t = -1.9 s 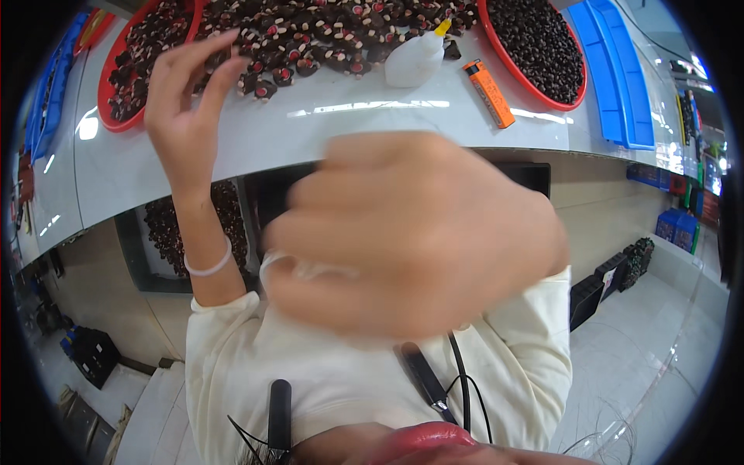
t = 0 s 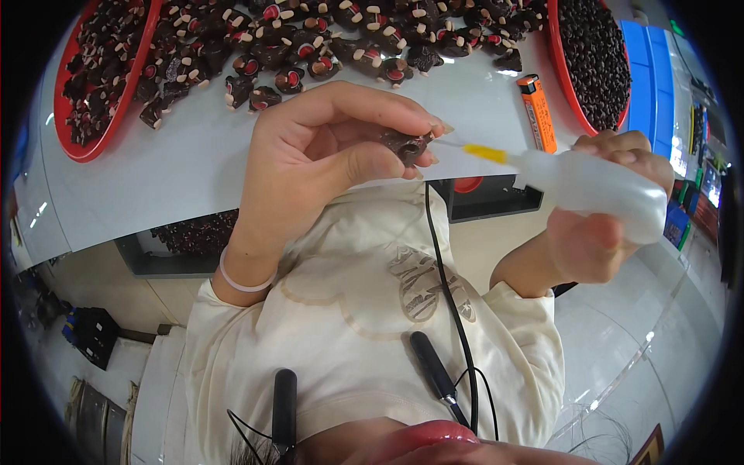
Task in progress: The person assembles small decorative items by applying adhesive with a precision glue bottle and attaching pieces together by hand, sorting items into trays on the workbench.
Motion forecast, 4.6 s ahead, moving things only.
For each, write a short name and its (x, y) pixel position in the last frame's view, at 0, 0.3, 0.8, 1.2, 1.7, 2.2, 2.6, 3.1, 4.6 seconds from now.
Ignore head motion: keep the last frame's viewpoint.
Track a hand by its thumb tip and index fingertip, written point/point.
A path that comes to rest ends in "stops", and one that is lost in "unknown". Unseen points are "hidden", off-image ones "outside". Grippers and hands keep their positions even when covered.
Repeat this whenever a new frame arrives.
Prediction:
white glue bottle with yellow nozzle: (587, 188) (494, 91) stops
small dark brown figurine: (406, 145) (399, 146) (402, 146) (412, 148) (416, 149) (430, 184) (413, 182) hidden hidden
left hand: (410, 164)/(409, 117) (403, 164)/(394, 116) (398, 162)/(406, 121) (410, 164)/(406, 122) (410, 165)/(417, 120) (402, 169)/(430, 157) (382, 163)/(401, 149) (128, 42)/(134, 11) unknown
right hand: (575, 236)/(620, 149) (490, 115)/(519, 73) (592, 57)/(592, 41) (633, 82)/(636, 67) (502, 167)/(514, 150) (428, 170)/(462, 168) (419, 190)/(460, 171) (418, 155)/(443, 161) (408, 141)/(431, 146)

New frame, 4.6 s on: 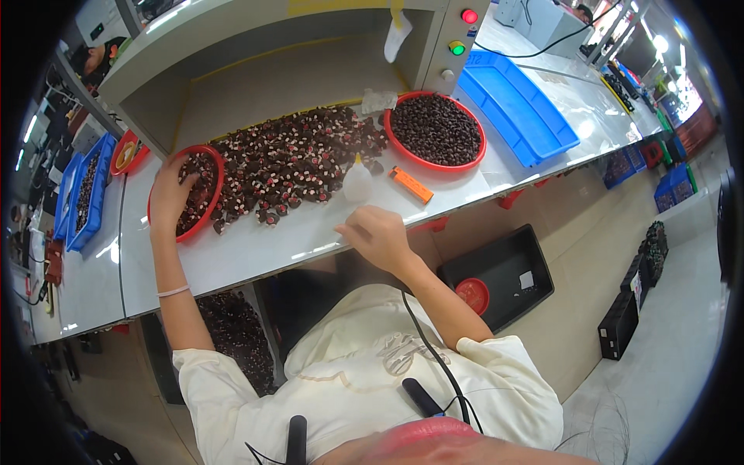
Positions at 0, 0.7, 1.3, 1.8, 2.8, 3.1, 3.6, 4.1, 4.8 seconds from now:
white glue bottle with yellow nozzle: (358, 183) (358, 183) (358, 183) (358, 183) (357, 184) (375, 187) (391, 164) (370, 171) (386, 159)
left hand: (194, 170)/(188, 152) (296, 160)/(299, 140) (285, 160)/(289, 152) (284, 158)/(287, 151) (311, 208)/(312, 190) (328, 213)/(326, 193) (326, 211)/(326, 196) (323, 210)/(326, 197) (326, 217)/(329, 200)
right hand: (340, 227)/(355, 228) (361, 231)/(361, 233) (558, 267)/(464, 189) (607, 326)/(588, 290) (367, 200)/(370, 174) (386, 185)/(384, 170) (406, 168)/(416, 148) (384, 171)/(396, 151) (402, 167)/(416, 144)

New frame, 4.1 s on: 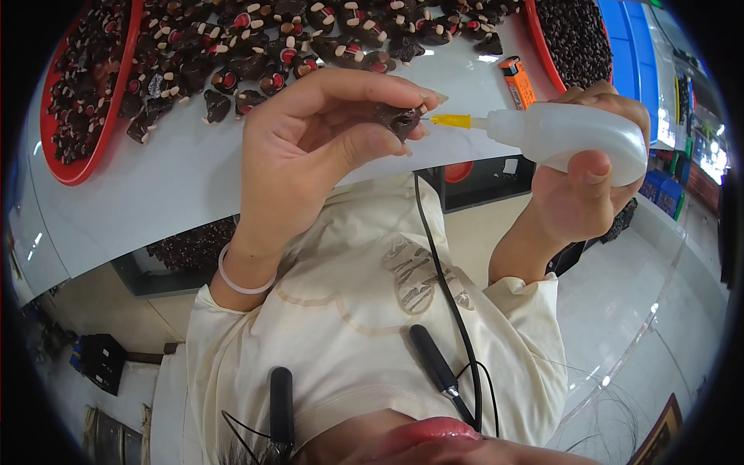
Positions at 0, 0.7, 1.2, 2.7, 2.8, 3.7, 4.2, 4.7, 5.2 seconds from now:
white glue bottle with yellow nozzle: (572, 137) (611, 144) (474, 61) stops
orange lighter: (517, 84) (517, 84) (517, 99) (521, 67) (512, 65) (544, 56) (545, 54) (544, 59) (548, 65)
small dark brown figurine: (399, 120) (403, 122) (398, 126) (410, 145) (410, 146) (414, 152) stops
left hand: (403, 139)/(402, 86) (394, 139)/(410, 97) (403, 142)/(393, 99) (410, 160)/(419, 122) (410, 162)/(421, 126) (419, 171)/(428, 135) (422, 172)/(429, 137) (422, 169)/(429, 137) (413, 171)/(432, 140)
right hand: (595, 162)/(587, 86) (618, 180)/(623, 114) (502, 93)/(519, 59) (572, 97)/(555, 87) (565, 88)/(546, 91) (591, 63)/(558, 77) (595, 63)/(557, 76) (596, 64)/(557, 77) (575, 68)/(543, 69)

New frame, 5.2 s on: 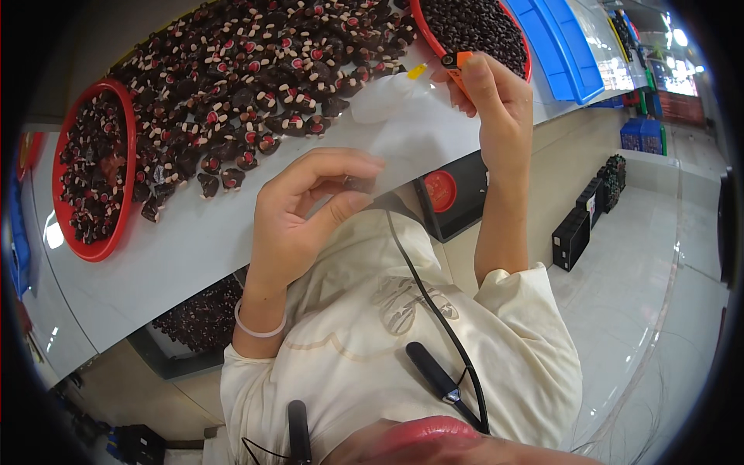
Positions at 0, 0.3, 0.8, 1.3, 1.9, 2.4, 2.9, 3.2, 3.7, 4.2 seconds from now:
white glue bottle with yellow nozzle: (381, 98) (381, 98) (388, 100) (504, 203) (534, 184) (529, 180) (503, 142) (470, 126) (457, 153) (517, 113)
orange lighter: (460, 70) (438, 101) (447, 105) stops
small dark brown figurine: (359, 184) (350, 167) (347, 174) (338, 177) (332, 172) (332, 173) (348, 170) stops
left hand: (363, 197)/(369, 168) (353, 183)/(349, 142) (345, 188)/(342, 151) (337, 190)/(333, 154) (323, 192)/(326, 149) (323, 193)/(325, 151) (341, 183)/(335, 142) (351, 179)/(341, 144) (352, 179)/(344, 149) (354, 179)/(350, 148)
right hand: (460, 62)/(442, 76) (429, 109)/(433, 84) (393, 118)/(403, 80) (522, 206)/(498, 190) (535, 176)/(540, 175) (536, 171)/(534, 169) (554, 145)/(515, 104) (527, 136)/(497, 80) (495, 197)/(494, 109) (540, 138)/(538, 88)

